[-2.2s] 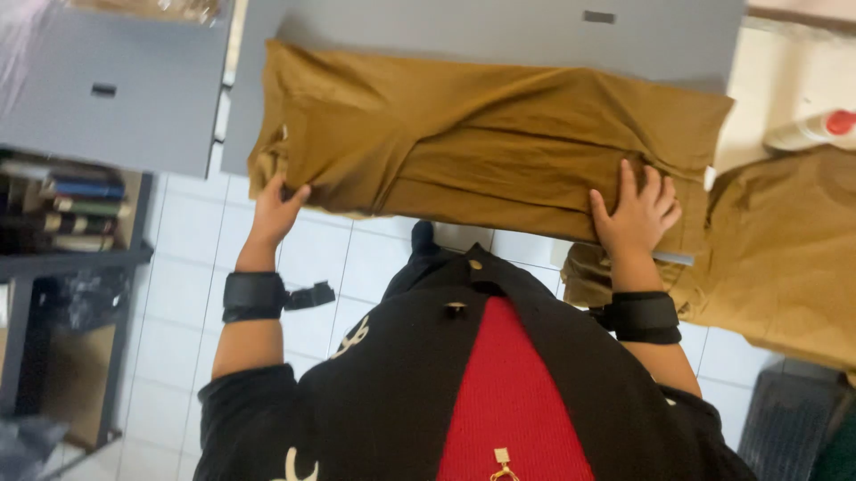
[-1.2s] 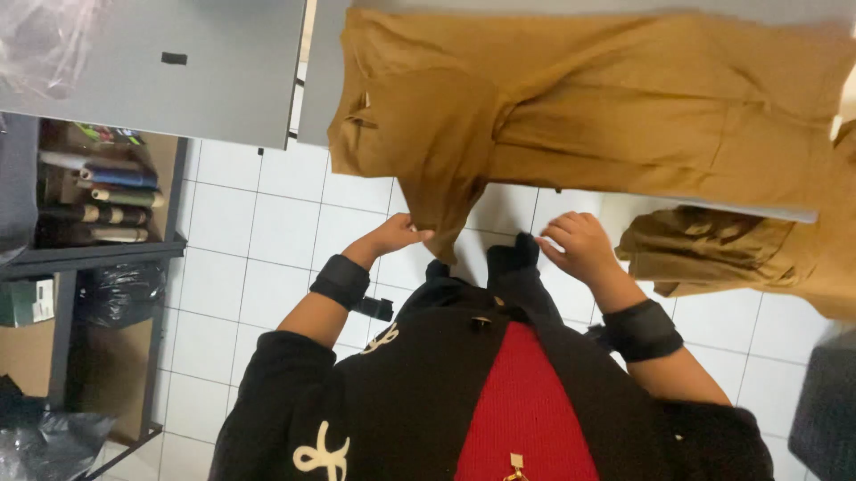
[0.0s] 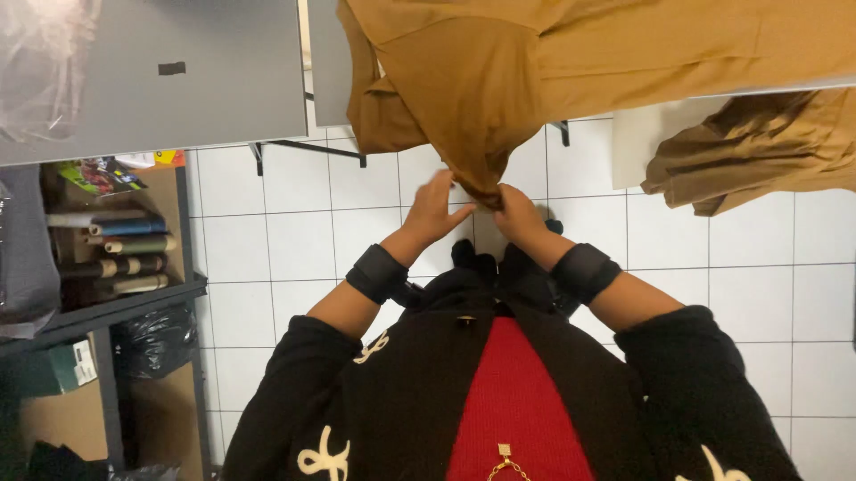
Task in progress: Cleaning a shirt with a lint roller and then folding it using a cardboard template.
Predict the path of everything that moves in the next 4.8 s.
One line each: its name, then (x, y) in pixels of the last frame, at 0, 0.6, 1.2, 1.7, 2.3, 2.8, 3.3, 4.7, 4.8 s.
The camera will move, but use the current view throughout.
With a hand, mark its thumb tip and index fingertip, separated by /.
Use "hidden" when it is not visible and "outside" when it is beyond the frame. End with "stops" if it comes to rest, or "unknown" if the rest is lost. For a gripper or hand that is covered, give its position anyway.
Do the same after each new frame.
brown long-sleeve shirt: (575, 53) (593, 27) (592, 61) (591, 75) (603, 71) (599, 53) (608, 37) stops
left hand: (472, 207)/(460, 175) (440, 99)/(439, 97) (403, 103)/(401, 95) (411, 70)/(395, 55) (458, 119)/(432, 79) (451, 70)/(425, 24) (398, 123)/(345, 99) (391, 142)/(371, 132) (395, 140)/(375, 128)
right hand: (484, 206)/(490, 193) (590, 215)/(592, 183) (819, 135)/(801, 111) (773, 15)/outside (779, 44)/(797, 4) (791, 59)/(815, 12) (814, 48)/outside (530, 111)/(519, 64) (467, 155)/(448, 84)

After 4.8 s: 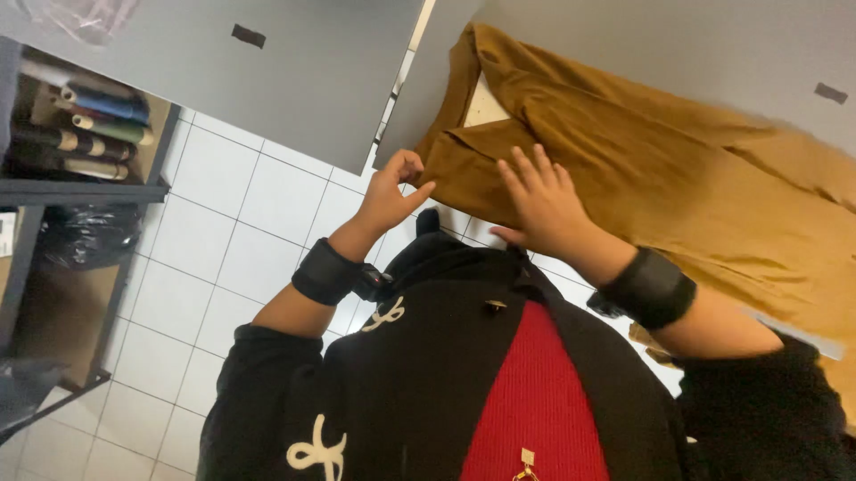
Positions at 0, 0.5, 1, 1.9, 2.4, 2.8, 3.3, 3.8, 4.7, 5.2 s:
brown long-sleeve shirt: (655, 187) (656, 176) (808, 194) (761, 231) (756, 224) outside (720, 208) (687, 201) (616, 147) (617, 140)
left hand: (432, 186)/(417, 168) (432, 197)/(436, 175) (446, 209)/(458, 188) (448, 190)/(452, 166) (450, 197)/(453, 172) (483, 178)/(485, 167) (467, 170)/(471, 152) (512, 192)/(512, 143) (578, 158)/(581, 144) (521, 156)/(530, 149)
right hand: (493, 231)/(503, 162) (500, 212)/(492, 162) outside (830, 337)/(814, 294) (821, 307)/(816, 276) outside (598, 255)/(606, 204) (754, 241)/(790, 212) (758, 212)/(817, 209) (850, 167)/outside

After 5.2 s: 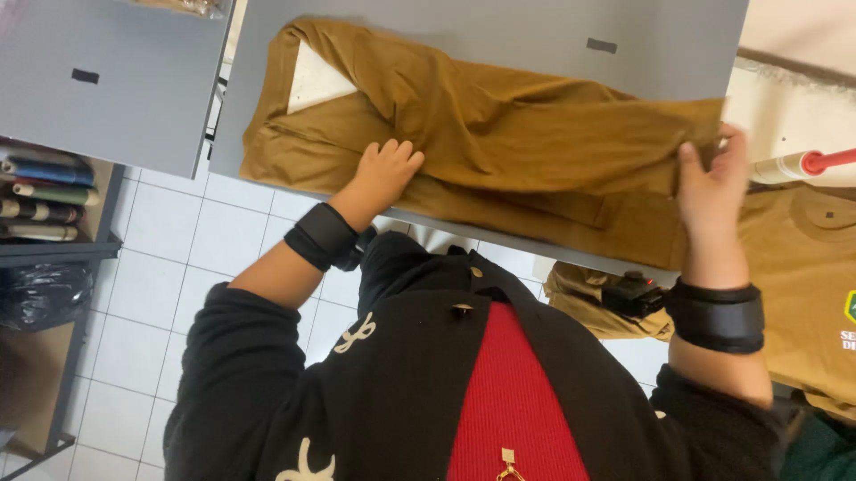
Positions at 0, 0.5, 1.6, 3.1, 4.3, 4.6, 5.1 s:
brown long-sleeve shirt: (481, 144) (499, 131) (470, 166) (539, 144) (531, 136) (545, 126) (522, 129)
left hand: (405, 167)/(412, 160) (342, 90)/(351, 38) (318, 41)/(318, 42) (410, 139)/(410, 86) (393, 34)/(396, 34) (442, 131)/(445, 126) (452, 160)/(450, 160)
right hand: (686, 151)/(711, 133) (675, 188)/(755, 99) (680, 276)/(686, 238) (637, 197)/(666, 167) (695, 174)/(725, 163) (585, 139)/(583, 124) (537, 61)/(545, 63)

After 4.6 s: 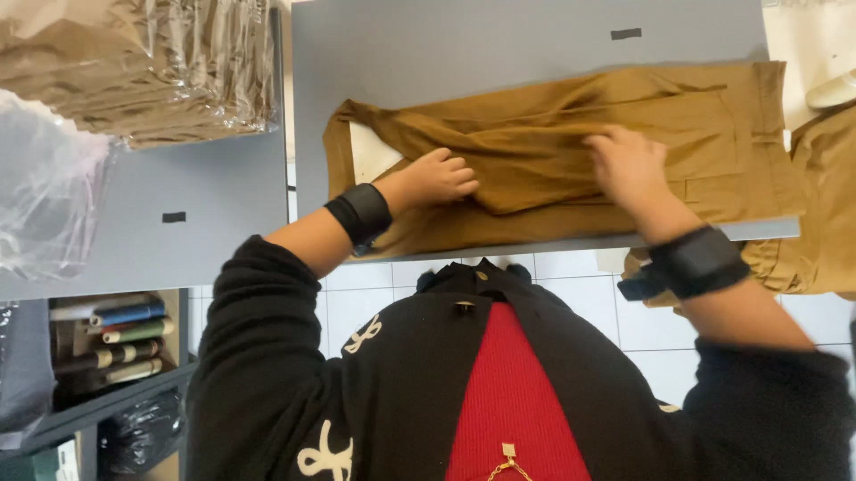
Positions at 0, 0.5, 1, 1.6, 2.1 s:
brown long-sleeve shirt: (555, 158) (534, 165) (521, 159) (504, 148) (508, 145)
white cardboard template: (370, 151) (370, 151) (370, 151) (327, 143) (321, 153)
left hand: (464, 190)/(465, 186) (479, 212)/(478, 212) (357, 169)/(345, 161) (334, 154)/(327, 165) (340, 165)/(328, 173)
right hand: (596, 156)/(589, 143) (526, 103)/(533, 103) (644, 139)/(657, 103) (659, 135)/(680, 103) (669, 119)/(686, 89)

